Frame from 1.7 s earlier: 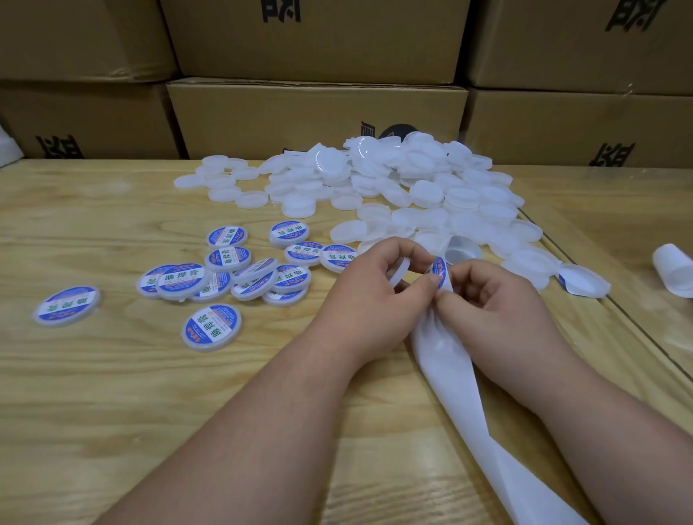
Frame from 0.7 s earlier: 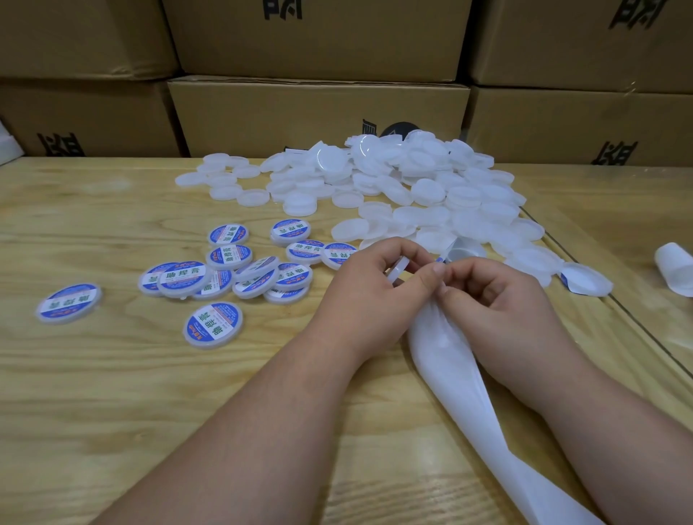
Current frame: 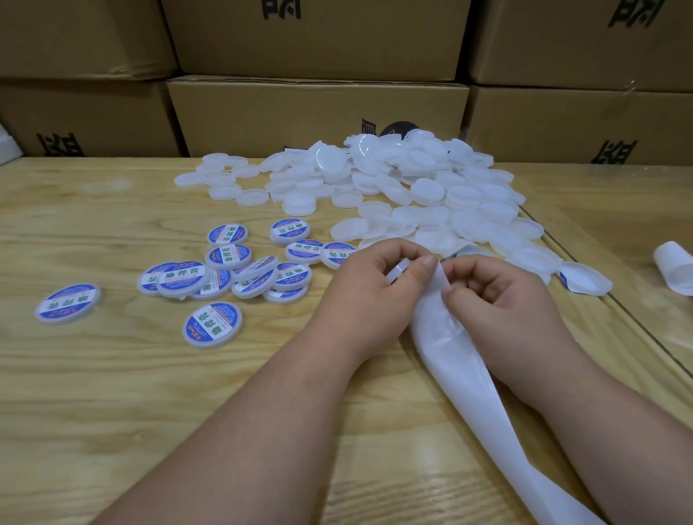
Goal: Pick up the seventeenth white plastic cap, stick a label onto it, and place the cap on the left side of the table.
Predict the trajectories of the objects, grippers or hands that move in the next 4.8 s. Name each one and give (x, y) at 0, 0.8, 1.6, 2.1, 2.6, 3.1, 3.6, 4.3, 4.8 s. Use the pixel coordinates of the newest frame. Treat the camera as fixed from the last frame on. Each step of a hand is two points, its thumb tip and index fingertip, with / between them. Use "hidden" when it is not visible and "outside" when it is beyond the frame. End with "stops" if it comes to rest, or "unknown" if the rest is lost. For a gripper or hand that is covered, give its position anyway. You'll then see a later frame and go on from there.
white plastic cap: (397, 270) (372, 255) (377, 257) (373, 255) (371, 258) (380, 269) (400, 267) (404, 267) (364, 243)
label roll with white backing strip: (453, 357) (457, 354) (436, 350) (433, 343) stops
round blue label: (425, 260) (409, 257) (424, 265) (422, 269) (441, 245) (414, 258) (406, 269) (406, 268) (364, 243)
left hand: (433, 257)/(439, 266) (383, 249)/(410, 236) (386, 261)/(417, 253) (400, 248)/(417, 250) (365, 243)/(380, 221) (369, 236)/(413, 241) (393, 249)/(420, 239) (394, 275)/(426, 240) (395, 233)/(381, 227)
right hand: (440, 284)/(428, 272) (458, 288)/(445, 265) (442, 272)/(447, 261) (434, 278)/(441, 269) (457, 272)/(461, 270) (431, 274)/(462, 253) (427, 277)/(455, 269) (427, 275)/(455, 271) (478, 258)/(483, 264)

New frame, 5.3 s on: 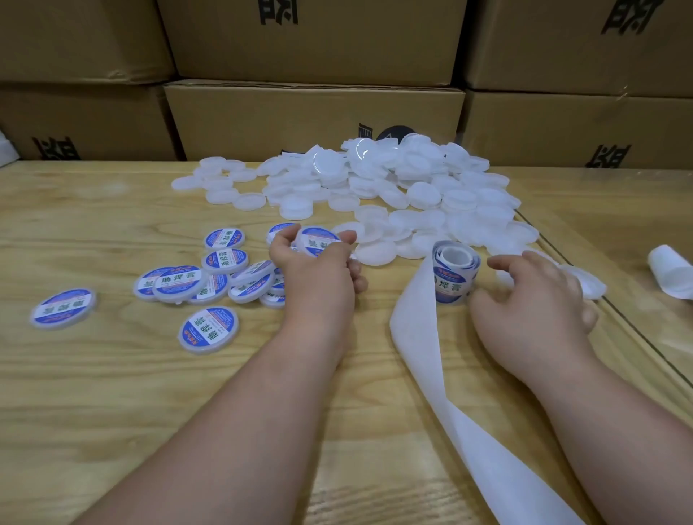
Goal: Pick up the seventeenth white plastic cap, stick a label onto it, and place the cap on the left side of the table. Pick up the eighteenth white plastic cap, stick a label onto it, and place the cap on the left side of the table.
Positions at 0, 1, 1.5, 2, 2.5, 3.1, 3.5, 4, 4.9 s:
white plastic cap: (317, 241) (257, 255) stops
white plastic cap: (506, 278) (503, 294) (502, 293) (439, 268) (425, 283) (435, 310) (407, 277) (419, 293) (410, 280)
label roll with white backing strip: (418, 341) (418, 341) (418, 341) (418, 341) (426, 351) (447, 366) (466, 376) (451, 370) (468, 378)
round blue label: (317, 240) (257, 254) stops
round blue label: hidden hidden hidden hidden hidden hidden (442, 287) (441, 294) (441, 307)
left hand: (339, 250)/(309, 222) (343, 222)/(364, 215) (372, 231)/(399, 236) (444, 257)/(446, 267) (421, 268)/(440, 276) (434, 295)/(426, 310) (408, 268)/(417, 288) (421, 279)/(398, 299) (434, 282)/(442, 267)
right hand: (483, 291)/(489, 261) (484, 298)/(515, 286) (491, 294)/(520, 265) (428, 291)/(446, 233) (454, 258)/(443, 305) (459, 265)/(449, 278) (463, 294)/(474, 311) (440, 269)/(437, 290) (440, 269)/(441, 290)

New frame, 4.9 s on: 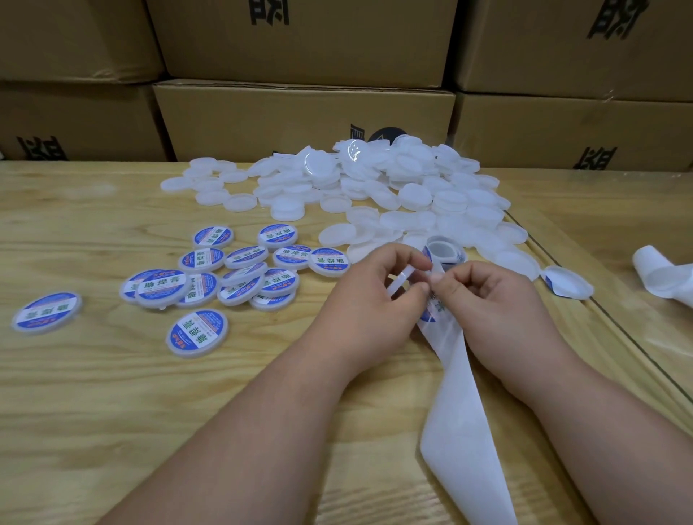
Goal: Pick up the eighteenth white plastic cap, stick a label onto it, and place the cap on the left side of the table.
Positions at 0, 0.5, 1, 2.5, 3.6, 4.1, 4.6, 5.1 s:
white plastic cap: (400, 281) (398, 281) (381, 268) (377, 260) (396, 273) (382, 261) (365, 252) (310, 237)
label roll with white backing strip: (457, 379) (442, 369) (449, 365) (403, 344) stops
round blue label: (431, 308) (427, 276) (412, 268) (416, 269) (399, 275) (382, 262) (365, 252) (310, 235)
left hand: (424, 284)/(432, 268) (441, 283)/(434, 262) (395, 263)/(410, 250) (370, 237)/(401, 227) (386, 280)/(417, 252) (389, 273)/(406, 236) (391, 257)/(379, 231) (317, 226)/(294, 208)
right hand: (429, 271)/(431, 291) (444, 297)/(418, 283) (451, 291)/(431, 274) (426, 275)/(427, 275) (421, 278)/(408, 279) (430, 277)/(429, 236) (466, 272)/(447, 258) (463, 276)/(446, 273)

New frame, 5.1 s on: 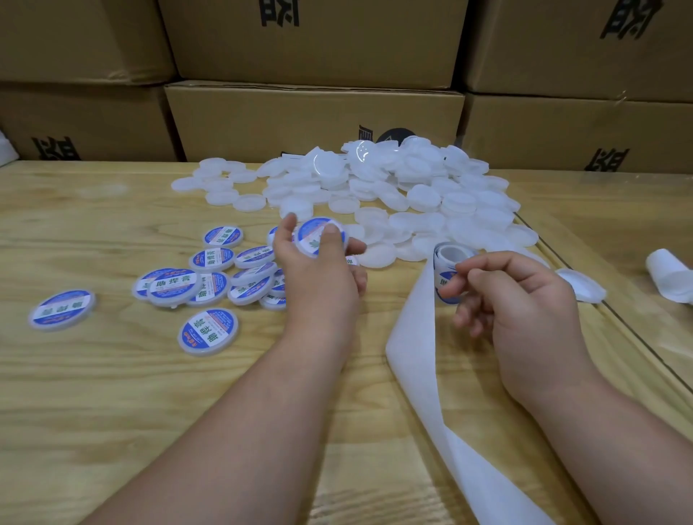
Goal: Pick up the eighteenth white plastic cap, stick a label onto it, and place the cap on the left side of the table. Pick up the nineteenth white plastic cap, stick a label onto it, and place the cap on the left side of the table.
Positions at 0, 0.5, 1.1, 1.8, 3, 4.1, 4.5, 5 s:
white plastic cap: (321, 237) (276, 250) (291, 244) stops
label roll with white backing strip: (414, 346) (414, 346) (414, 346) (414, 346) (427, 346) (437, 359) (452, 366) (492, 374)
round blue label: (321, 236) (276, 250) (291, 242) stops
left hand: (327, 227)/(304, 208) (280, 237)/(232, 224) (393, 282)/(406, 253) (378, 266)/(355, 220) (418, 255)/(402, 225) (389, 284)/(367, 263) (382, 281)/(372, 261) (369, 268)/(357, 248)
right hand: (474, 278)/(457, 274) (472, 278)/(454, 276) (470, 280)/(452, 277) (470, 280)/(451, 278) (439, 263)/(449, 297) (459, 320)/(444, 317) (432, 304)/(430, 315) (477, 332)/(427, 314)

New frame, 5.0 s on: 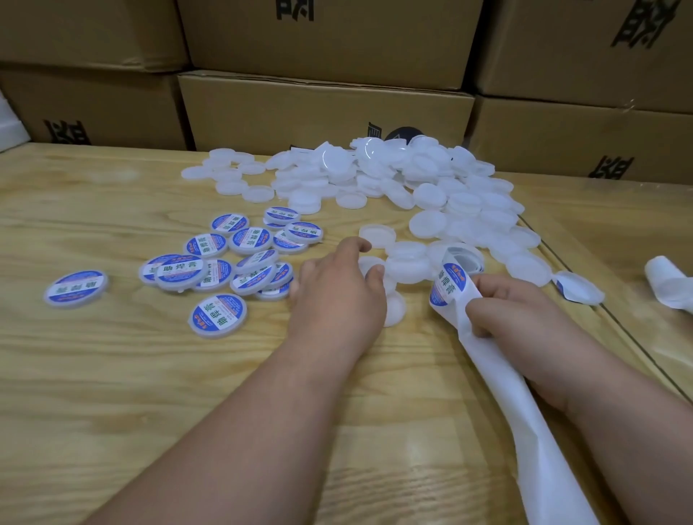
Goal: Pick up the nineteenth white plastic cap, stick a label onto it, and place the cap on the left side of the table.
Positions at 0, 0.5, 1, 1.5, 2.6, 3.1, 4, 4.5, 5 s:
white plastic cap: (370, 267) (357, 258) (424, 272) (434, 291) (377, 260) (376, 262) (409, 254) (412, 269) (417, 272)
label roll with white backing strip: (493, 363) (482, 366) (503, 384) (493, 383) (475, 379) (446, 366) (449, 362) stops
round blue label: hidden hidden (469, 276) (477, 274) (420, 264) (420, 255) (440, 253) (422, 274) (418, 273)
left hand: (375, 262)/(365, 242) (362, 261)/(369, 223) (444, 272)/(462, 262) (483, 311)/(485, 280) (398, 257)/(417, 248) (398, 253)/(420, 241) (395, 253)/(421, 237) (401, 239)/(433, 235) (410, 266)/(437, 243)
right hand: (479, 326)/(430, 307) (455, 312)/(438, 309) (492, 340)/(468, 325) (459, 281)/(465, 309) (476, 293)/(464, 268) (454, 279)/(458, 254) (461, 273)/(468, 269) (439, 278)/(439, 290) (439, 278)/(432, 277)

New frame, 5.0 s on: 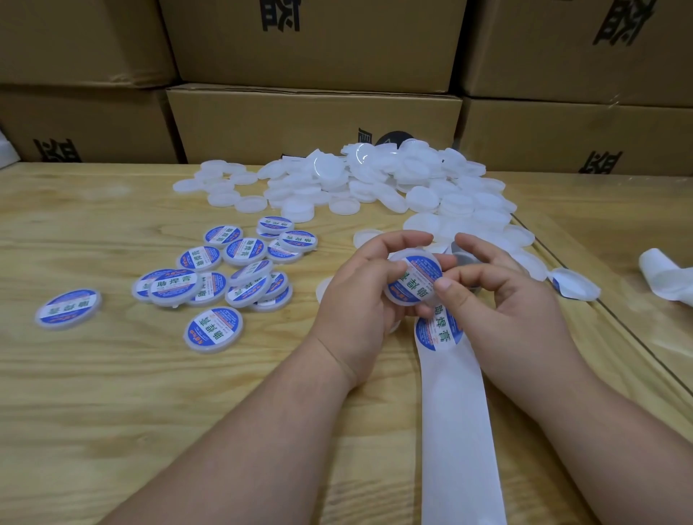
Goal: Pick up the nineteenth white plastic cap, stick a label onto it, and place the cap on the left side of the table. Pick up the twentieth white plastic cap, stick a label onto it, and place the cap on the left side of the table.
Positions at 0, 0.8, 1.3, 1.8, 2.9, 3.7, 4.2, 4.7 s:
white plastic cap: (412, 277) (346, 252) (280, 253) (206, 286) stops
white plastic cap: (324, 290) (324, 290) (324, 290) (324, 290) (350, 265) (403, 279) (412, 293) (413, 293)
round blue label: (413, 278) (347, 252) (280, 252) (206, 285) stops
left hand: (404, 271)/(430, 247) (376, 233)/(355, 221) (303, 256)/(243, 216) (288, 249)/(222, 217) (365, 248)/(368, 254) (433, 288)/(432, 268) (437, 291)/(444, 284) (446, 291)/(445, 282)
right hand: (435, 281)/(426, 282) (458, 275)/(454, 247) (470, 276)/(461, 272) (466, 278)/(456, 277) (447, 313)/(467, 331) (441, 287)/(435, 288) (455, 273)/(442, 304) (454, 284)/(443, 290)

